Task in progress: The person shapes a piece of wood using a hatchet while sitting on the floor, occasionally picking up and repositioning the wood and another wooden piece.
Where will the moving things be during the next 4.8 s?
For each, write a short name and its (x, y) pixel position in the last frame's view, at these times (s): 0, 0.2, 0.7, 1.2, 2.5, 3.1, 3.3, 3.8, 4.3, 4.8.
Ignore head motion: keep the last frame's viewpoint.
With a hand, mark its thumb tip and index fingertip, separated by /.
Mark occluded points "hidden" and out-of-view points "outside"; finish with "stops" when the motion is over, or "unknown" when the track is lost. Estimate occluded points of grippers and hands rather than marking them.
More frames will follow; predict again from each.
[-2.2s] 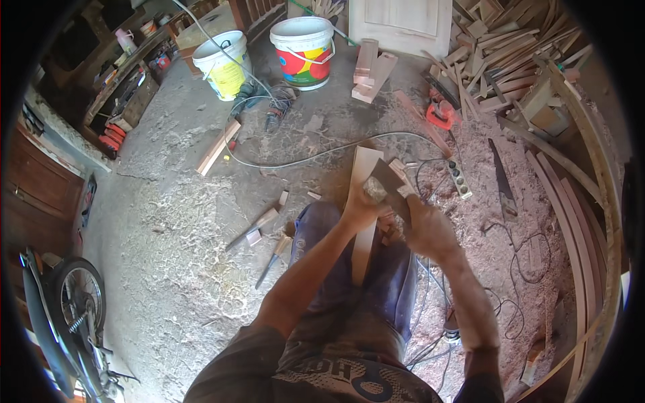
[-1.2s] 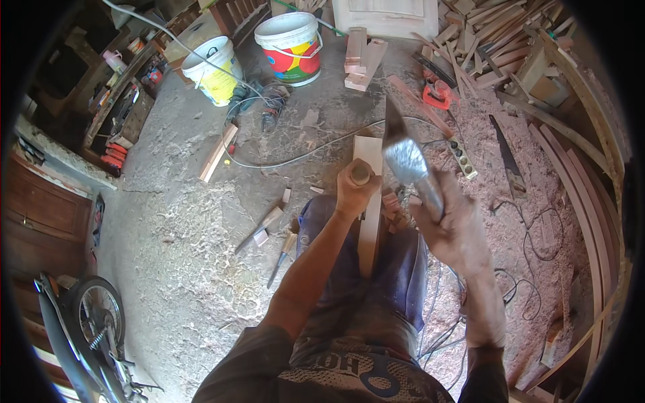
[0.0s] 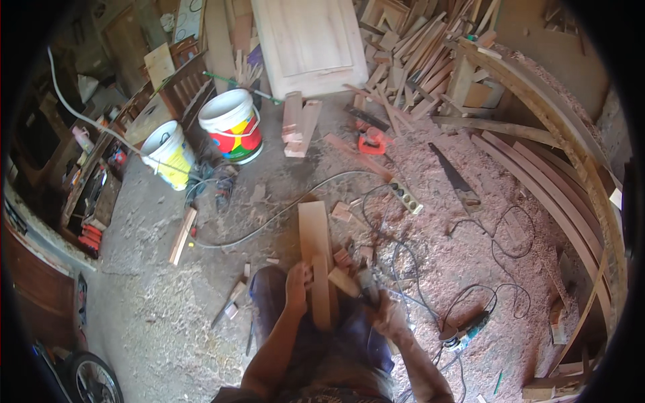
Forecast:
hatchet with wooden handle: (371, 292) (367, 300) (361, 304) (363, 305) (355, 260) (367, 300) (360, 300) (346, 262) (323, 246) (334, 245)
chisel with thick wooden handle: (348, 284) (342, 297) (338, 303) (341, 304) (330, 231) (319, 235) (317, 236) (310, 236) (302, 246) (311, 245)
short notched wooden board: (321, 290) (317, 293) (309, 303) (308, 308) (317, 299) stops
left hand: (301, 269)/(303, 266) (317, 287)/(313, 286) (320, 312)/(306, 306) (308, 303)/(297, 306) (338, 243)/(332, 228) (338, 239)/(328, 234) (334, 243)/(327, 239) (325, 241)/(321, 240) stops
right hand: (362, 307)/(373, 290) (359, 315)/(369, 304) (357, 318)/(366, 307) (361, 318)/(372, 307) (347, 272)/(357, 262) (349, 324)/(358, 309) (345, 323)/(353, 308) (347, 288)/(354, 259) (339, 269)/(340, 240) (345, 270)/(345, 247)

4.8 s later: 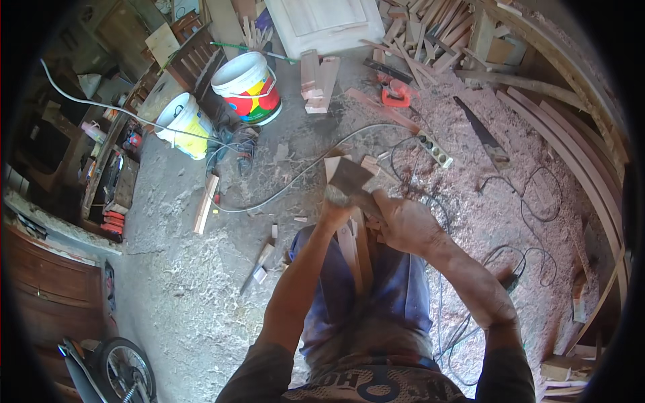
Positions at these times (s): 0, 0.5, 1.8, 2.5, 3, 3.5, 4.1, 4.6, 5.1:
hatchet with wooden handle: (363, 196) (363, 202) (376, 191) (355, 207) (345, 187) (339, 202) (399, 211) (426, 254) (410, 275)
chisel with thick wooden handle: (337, 199) (341, 209) (357, 205) hidden hidden hidden (337, 181) (405, 242) (384, 269)
left hand: (350, 196)/(347, 188) (356, 207)/(352, 197) (370, 207)/(364, 196) (354, 218)/(352, 209) (352, 201)/(351, 194) (346, 219)/(345, 207) (357, 172)/(354, 176) (368, 223)/(363, 224) (376, 194)/(372, 175)
right hand: (376, 224)/(375, 197) (382, 220)/(382, 199) (388, 215)/(391, 182) (384, 225)/(377, 204) (383, 219)/(374, 183) (376, 225)/(371, 206) (397, 229)/(406, 212) (416, 273)/(427, 262) (406, 290)/(415, 277)

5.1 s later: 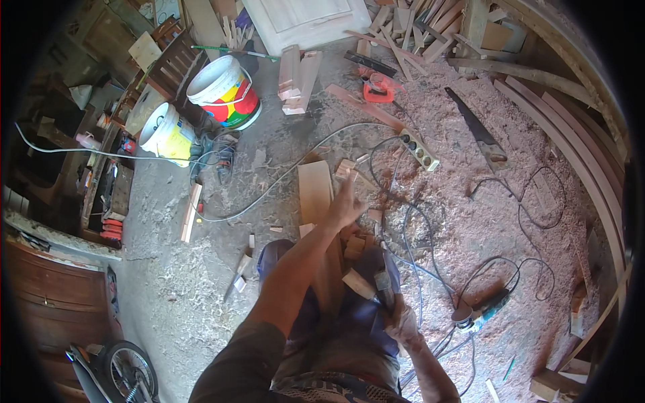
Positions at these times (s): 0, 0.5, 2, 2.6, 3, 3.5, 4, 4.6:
hatchet with wooden handle: (389, 294) (392, 297) (391, 293) (391, 281) (342, 247) (372, 292) (374, 291) (441, 243)
chisel with thick wooden handle: (362, 286) (367, 286) (365, 285) (365, 268) (293, 227) (299, 217) (310, 220) (319, 224)
short notched wooden board: (319, 270) (319, 270) (312, 278) (327, 268) (305, 280) stops
left hand: (361, 204)/(358, 184) (361, 245)/(362, 236) (293, 263)/(299, 264) (316, 254)/(309, 253) (304, 230)/(303, 216) (322, 219)/(313, 213) (330, 219)/(323, 219) (331, 222)/(325, 221)
right hand: (383, 309)/(394, 297) (384, 310)/(396, 299) (384, 308)/(393, 299) (386, 294)/(396, 288) (336, 269)/(344, 251) (354, 311)/(365, 295) (353, 311)/(366, 294) (339, 249)/(352, 224)

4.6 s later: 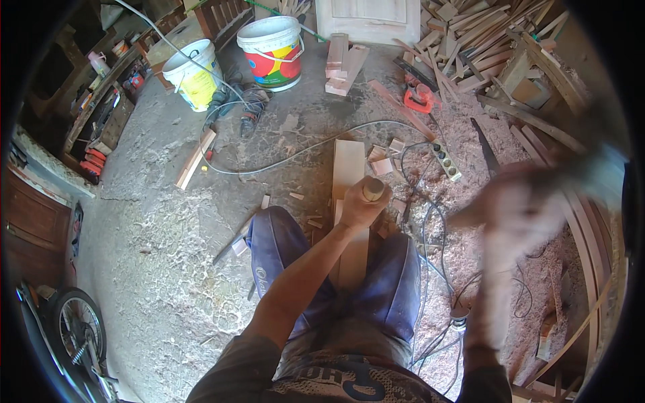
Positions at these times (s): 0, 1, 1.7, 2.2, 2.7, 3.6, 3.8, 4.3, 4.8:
hatchet with wooden handle: (559, 179) (446, 212) (397, 238) (403, 247) (505, 157) (421, 232) (424, 236) (420, 235) (418, 235)
chisel with thick wooden handle: (372, 191) (356, 187) (303, 195) (333, 184) (343, 186) (362, 157) (365, 164) (375, 171) (375, 176)
left hand: (386, 192)/(378, 191) (378, 192)/(367, 192) (325, 181)/(320, 176) (356, 187)/(345, 187) (359, 189)/(351, 188) (383, 162)/(370, 150) (385, 169)/(377, 167) (392, 174)/(384, 174) (392, 179)/(383, 176)
right hand: (480, 187)/(489, 170) (426, 244)/(439, 218) (392, 265)/(403, 247) (385, 270)/(392, 255) (440, 189)/(460, 157) (403, 258)/(410, 235) stops

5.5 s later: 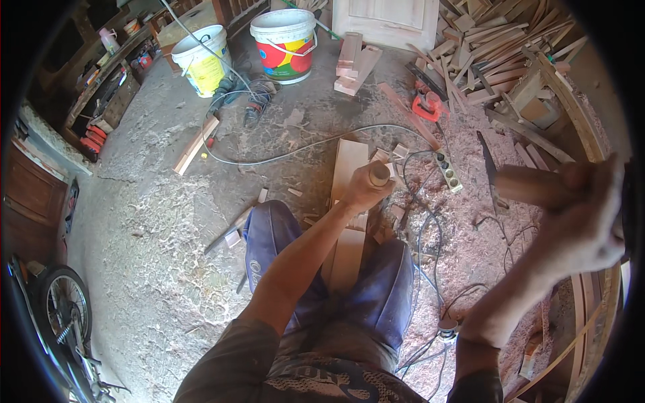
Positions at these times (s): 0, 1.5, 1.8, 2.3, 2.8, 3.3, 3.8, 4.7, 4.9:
hatchet with wooden handle: (574, 189) (465, 207) (407, 227) (407, 249) (430, 214) (387, 226) (416, 245) (394, 278) (393, 276)
chisel with thick wooden handle: (377, 177) (369, 179) (357, 185) (339, 172) (353, 178) (313, 181) (390, 222) (371, 266) (370, 267)
left hand: (390, 183)/(383, 176) (385, 189)/(380, 177) (368, 188)/(362, 183) (359, 176)/(351, 175) (368, 184)/(361, 182) (333, 173)/(325, 167) (385, 191)/(373, 154) unknown
right hand: (557, 157)/(566, 147) (435, 209)/(442, 201) (401, 256)/(414, 238) (391, 275)/(399, 264) (407, 237)/(423, 216) (382, 246)/(394, 230) (400, 264)/(420, 246) (387, 292)/(399, 284) (387, 294)/(398, 282)

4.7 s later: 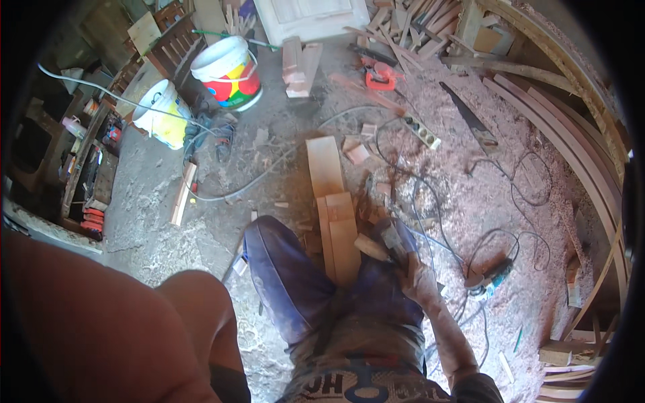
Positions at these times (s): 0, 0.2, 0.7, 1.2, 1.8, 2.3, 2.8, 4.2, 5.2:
hatchet with wooden handle: (402, 254) (401, 252) (397, 247) (396, 248) (400, 249) (395, 251) (399, 253) (412, 248) (420, 247)
chisel with thick wooden handle: (375, 249) (375, 250) (371, 248) (372, 249) (375, 248) (369, 247) (372, 252) (388, 239) (356, 147)
short notched wooden board: (340, 238) (340, 238) (340, 238) (340, 238) (340, 238) (340, 238) (337, 241) (334, 226) (342, 229)

